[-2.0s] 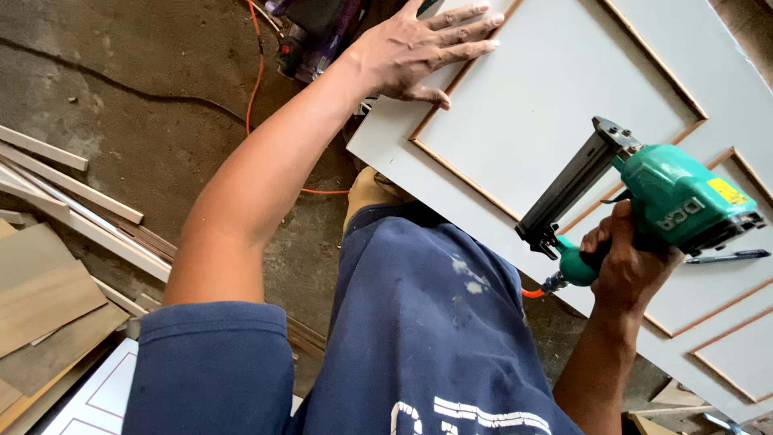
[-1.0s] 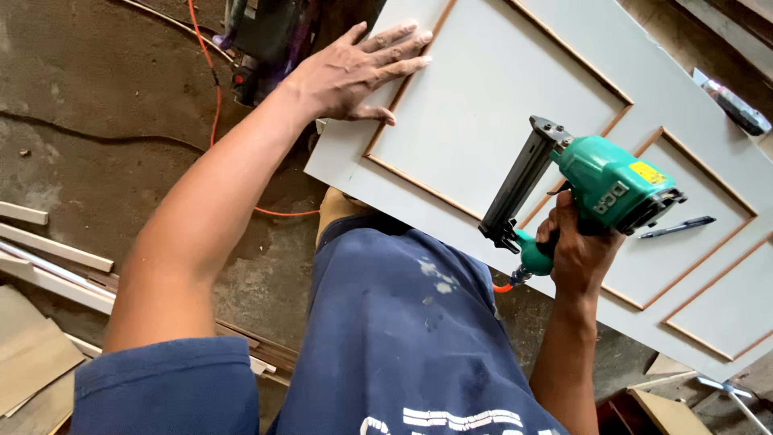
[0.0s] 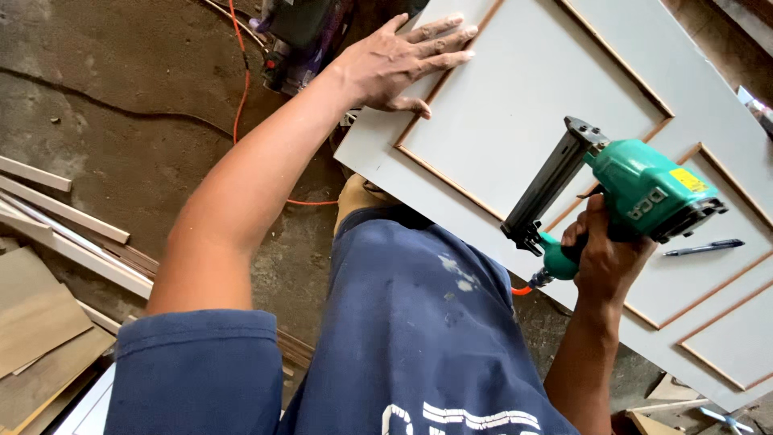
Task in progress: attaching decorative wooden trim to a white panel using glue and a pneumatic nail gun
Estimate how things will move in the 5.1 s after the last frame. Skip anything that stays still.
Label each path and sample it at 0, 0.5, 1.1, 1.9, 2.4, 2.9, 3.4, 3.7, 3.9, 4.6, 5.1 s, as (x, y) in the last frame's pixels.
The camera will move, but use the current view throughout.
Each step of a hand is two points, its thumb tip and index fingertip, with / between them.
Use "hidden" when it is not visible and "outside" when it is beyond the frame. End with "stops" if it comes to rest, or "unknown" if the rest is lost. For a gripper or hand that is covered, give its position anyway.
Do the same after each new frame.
green pneumatic nail gun: (616, 197) (609, 194) (639, 145) (681, 41) (610, 9) (646, 55) (644, 111) (644, 94) (634, 88) (574, 48) (549, 17)
left hand: (428, 118)/(471, 54) (431, 116)/(473, 53) (422, 118)/(468, 57) (426, 116)/(470, 52) (426, 116)/(468, 54) (423, 115)/(482, 28) (423, 109)/(491, 19) (420, 114)/(484, 23) (415, 117)/(485, 21) (420, 116)/(474, 30) (426, 117)/(474, 40)
right hand: (594, 192)/(591, 210) (589, 190)/(590, 207) (623, 144)/(617, 162) (656, 42)/(647, 85) (588, 12)/(586, 61) (619, 59)/(608, 103) (619, 114)/(615, 145) (619, 93)/(644, 104) (609, 91)/(629, 105) (550, 59)/(555, 105) (531, 23)/(531, 64)

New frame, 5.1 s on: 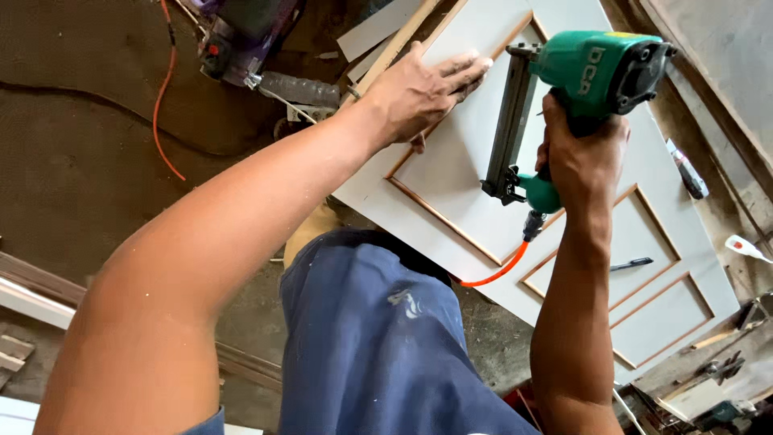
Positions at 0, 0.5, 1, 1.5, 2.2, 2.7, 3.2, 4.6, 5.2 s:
green pneumatic nail gun: (568, 97) (567, 98) (564, 96) (566, 97) (574, 85) (570, 171) (469, 202) (467, 193) (464, 200)
left hand: (418, 154)/(472, 85) (417, 154)/(478, 80) (418, 152)/(480, 79) (418, 155)/(480, 80) (417, 154)/(483, 80) (430, 152)/(483, 78) (438, 134)/(485, 73) (439, 137)/(489, 78) (440, 139)/(489, 78)
right hand: (548, 97)/(546, 136) (547, 98)/(546, 142) (544, 97)/(544, 150) (544, 98)/(550, 142) (547, 91)/(565, 134) (549, 168)/(558, 197) (453, 215)/(477, 244) (449, 210)/(464, 216) (446, 207)/(461, 213)

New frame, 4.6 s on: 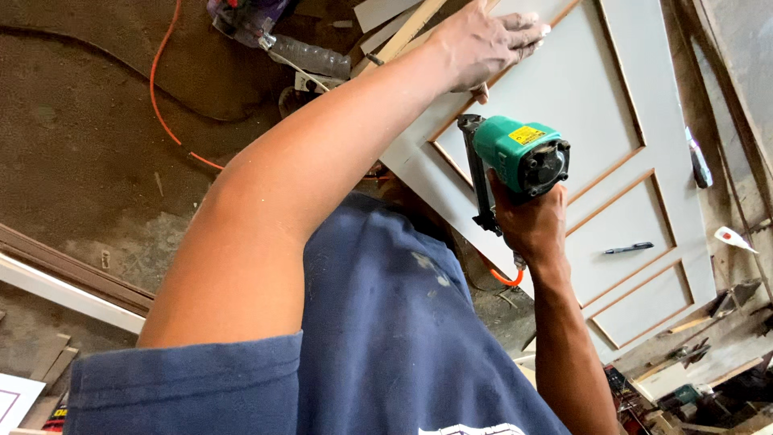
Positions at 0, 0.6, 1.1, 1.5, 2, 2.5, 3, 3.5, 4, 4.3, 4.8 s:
green pneumatic nail gun: (513, 160) (510, 164) (504, 164) (502, 162) (499, 160) (535, 187) (582, 116) (579, 111) (581, 104) (583, 106) (587, 333)
left hand: (479, 106)/(537, 48) (481, 107)/(537, 48) (481, 107)/(538, 45) (479, 106)/(538, 44) (477, 106)/(534, 46) (478, 107)/(535, 46) (473, 111)/(550, 28) (476, 116)/(551, 28) (478, 116)/(552, 29) (476, 115)/(548, 31) (497, 90)/(544, 13)
right hand: (495, 176)/(506, 183) (494, 171)/(505, 179) (488, 177)/(503, 200) (486, 177)/(503, 202) (488, 178)/(503, 199) (514, 191)/(528, 207) (550, 123)/(564, 158) (549, 121)/(568, 153) (549, 120)/(563, 137) (547, 122)/(563, 140) (526, 280)/(504, 307)

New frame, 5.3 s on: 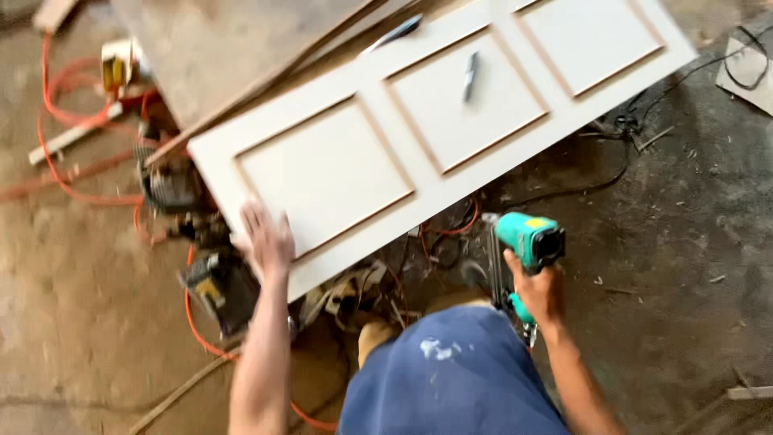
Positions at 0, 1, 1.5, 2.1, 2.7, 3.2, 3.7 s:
green pneumatic nail gun: (519, 251) outside outside (754, 3) outside stops
black pen: (471, 76) (471, 76) (475, 61) outside stops
white panel with wooden trim: (447, 115) (447, 115) (447, 115) (447, 115) (447, 115) (447, 115) (440, 130)
left hand: (286, 216)/(263, 201) (531, 176)/(521, 179) (474, 72)/(472, 69) (521, 38)/(513, 37) (568, 168)/(567, 177) (488, 57)/(465, 58) (445, 26)/(430, 18)
right hand: (508, 260)/(517, 256) (759, 227)/(757, 251) outside (747, 23)/(727, 38) unknown

